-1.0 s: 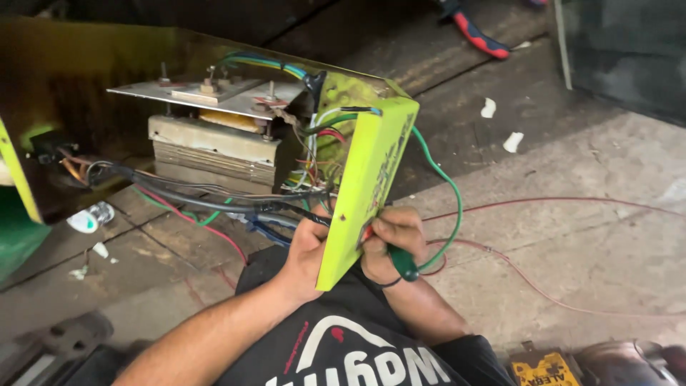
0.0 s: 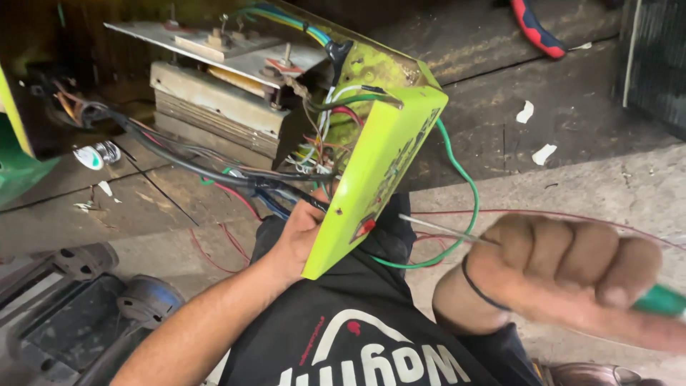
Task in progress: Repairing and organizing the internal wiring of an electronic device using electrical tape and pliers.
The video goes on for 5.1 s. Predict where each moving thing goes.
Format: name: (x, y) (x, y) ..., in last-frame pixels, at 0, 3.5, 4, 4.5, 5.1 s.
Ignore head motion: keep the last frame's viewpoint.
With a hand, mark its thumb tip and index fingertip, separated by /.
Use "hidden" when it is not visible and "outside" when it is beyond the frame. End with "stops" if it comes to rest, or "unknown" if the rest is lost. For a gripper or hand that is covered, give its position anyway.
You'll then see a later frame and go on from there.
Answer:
green-handled screwdriver: (568, 272) (592, 332) (559, 347) (526, 363) (527, 336)
black wire bundle: (214, 174) (311, 186) (306, 187) (323, 188) (324, 187)
left hand: (341, 229)/(359, 199) (371, 247)/(406, 231) (357, 242)/(410, 227) (387, 250)/(424, 217) (391, 252)/(420, 217)
right hand: outside/(591, 300) outside unknown

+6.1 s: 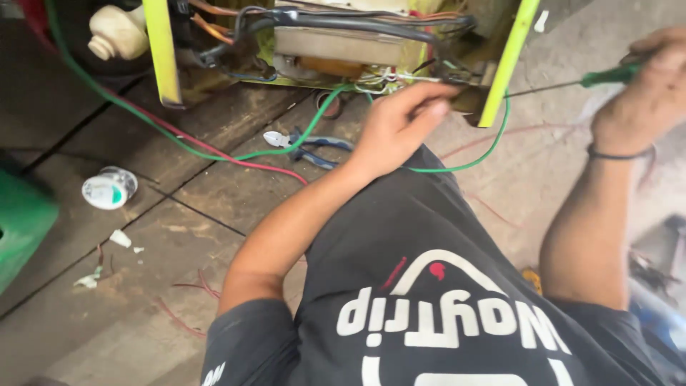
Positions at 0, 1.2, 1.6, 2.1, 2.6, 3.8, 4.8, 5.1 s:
green-handled screwdriver: (595, 78) (533, 18) stops
black electrical tape roll: hidden hidden hidden hidden hidden (335, 155) (379, 154) (400, 113)
black wire bundle: (354, 24) (358, 13) (360, 9) (356, 13) (353, 15) (340, 2) stops
left hand: (444, 106)/(455, 101) (400, 14)/outside (391, 30)/outside (395, 26)/(399, 21) (402, 42)/(410, 11) (319, 170)/(322, 140) (383, 160)/(377, 157) (415, 111)/(411, 105)
right hand: outside/(652, 52) (428, 38)/(455, 6) (428, 31)/(449, 26) (438, 28)/(453, 31) (424, 32)/(448, 34) (349, 165)/(345, 154) (372, 168)/(375, 157) (386, 106)/(390, 117)

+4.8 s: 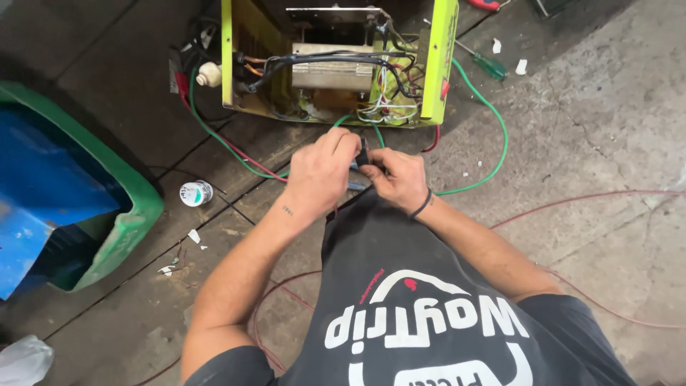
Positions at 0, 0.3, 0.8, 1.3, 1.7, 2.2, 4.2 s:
black electrical tape roll: (361, 151) (367, 116) (374, 65) (372, 65) (374, 68) (377, 67) (389, 45)
black wire bundle: (334, 57) (334, 57) (347, 63) (348, 67) (346, 67) (349, 68) (341, 62)
left hand: (355, 147)/(354, 147) (364, 103)/(361, 101) (369, 39)/(367, 37) (365, 41)/(372, 34) (371, 59)/(366, 59) (379, 59)/(361, 56) (378, 64)/(357, 62)
right hand: (362, 167)/(367, 162) (366, 119)/(371, 127) (373, 81)/(374, 99) (371, 81)/(372, 98) (372, 82)/(373, 99) (374, 78)/(371, 97) (377, 60)/(406, 75)

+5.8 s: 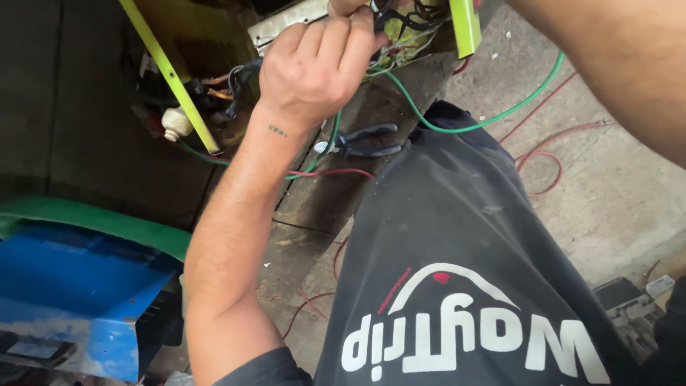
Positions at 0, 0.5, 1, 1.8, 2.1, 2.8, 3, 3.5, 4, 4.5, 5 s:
black electrical tape roll: hidden hidden (382, 22) (378, 45) (378, 39) (372, 53) (377, 63) (377, 56) (380, 59) (380, 68) (377, 55)
blue-handled cutting pliers: (357, 143) (357, 143) (357, 143) (357, 143) (357, 143) (357, 143) (357, 143) (325, 151) (392, 140) (513, 32) (321, 106)
black wire bundle: (327, 38) (324, 33) (309, 42) (327, 31) (334, 33) (308, 49) stops
left hand: (389, 37)/(360, 16) (383, 30)/(349, 30) (345, 29)/(335, 29) (376, 24)/(352, 16) (373, 18)/(367, 5) (375, 85)/(377, 71) (377, 86)/(346, 52) (392, 58)/(362, 40) (386, 71)/(370, 52) (389, 75)/(376, 51) (390, 66)/(370, 34)

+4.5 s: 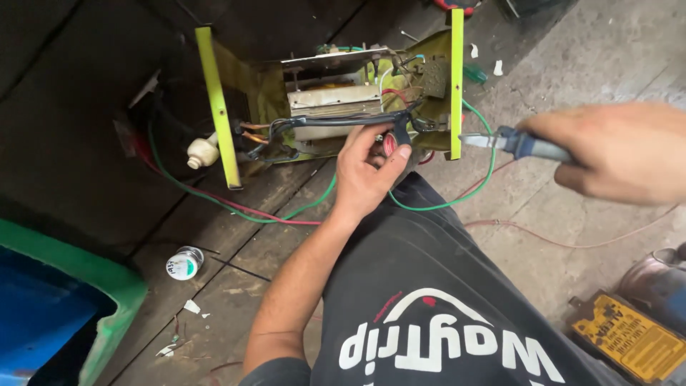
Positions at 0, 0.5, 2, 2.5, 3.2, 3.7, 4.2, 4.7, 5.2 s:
black electrical tape roll: (397, 143) (400, 133) (401, 127) (413, 140) (424, 85) (391, 67) (394, 90) (398, 113) (398, 137)
blue-handled cutting pliers: (520, 144) (427, 142) (554, 7) (504, 33) (532, 12) (532, 12) (532, 12) (532, 12) hidden
black wire bundle: (345, 120) (345, 120) (345, 120) (345, 120) (358, 103) (352, 104) (362, 108) (358, 119) (363, 110)
left hand: (405, 149)/(395, 129) (409, 143)/(398, 117) (414, 141)/(385, 120) (422, 159)/(399, 132) (398, 111)/(387, 85) (397, 118)/(387, 100) (388, 116)/(399, 92) (394, 118)/(399, 99) (392, 113)/(398, 99)
right hand: (557, 169)/(520, 147) (468, 154)/(497, 117) (549, 18)/outside (490, 64)/(494, 46) (424, 84)/(407, 76) (410, 53)/(388, 52) (390, 70)/(399, 66) (403, 170)/(402, 130) (393, 155)/(394, 155)

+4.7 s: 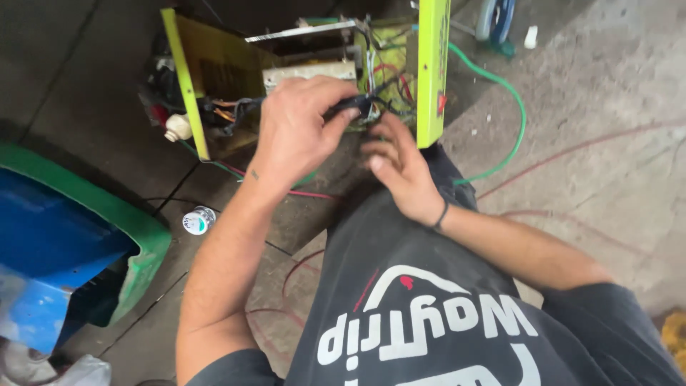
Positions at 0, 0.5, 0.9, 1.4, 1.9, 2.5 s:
black electrical tape roll: (356, 108) (362, 131) (368, 119) (374, 69) (360, 105) (348, 164)
black wire bundle: (327, 109) (331, 100) (327, 101) (331, 98) (330, 96) (327, 85)
left hand: (353, 112)/(357, 94) (345, 109)/(355, 94) (342, 112)/(349, 94) (345, 114)/(340, 101) (348, 109)/(359, 91) (342, 101)/(343, 96)
right hand: (371, 164)/(379, 122) (353, 150)/(359, 149) (372, 134)/(387, 128) (390, 62)/(407, 86) (372, 105)/(383, 126) (349, 176)/(355, 175)

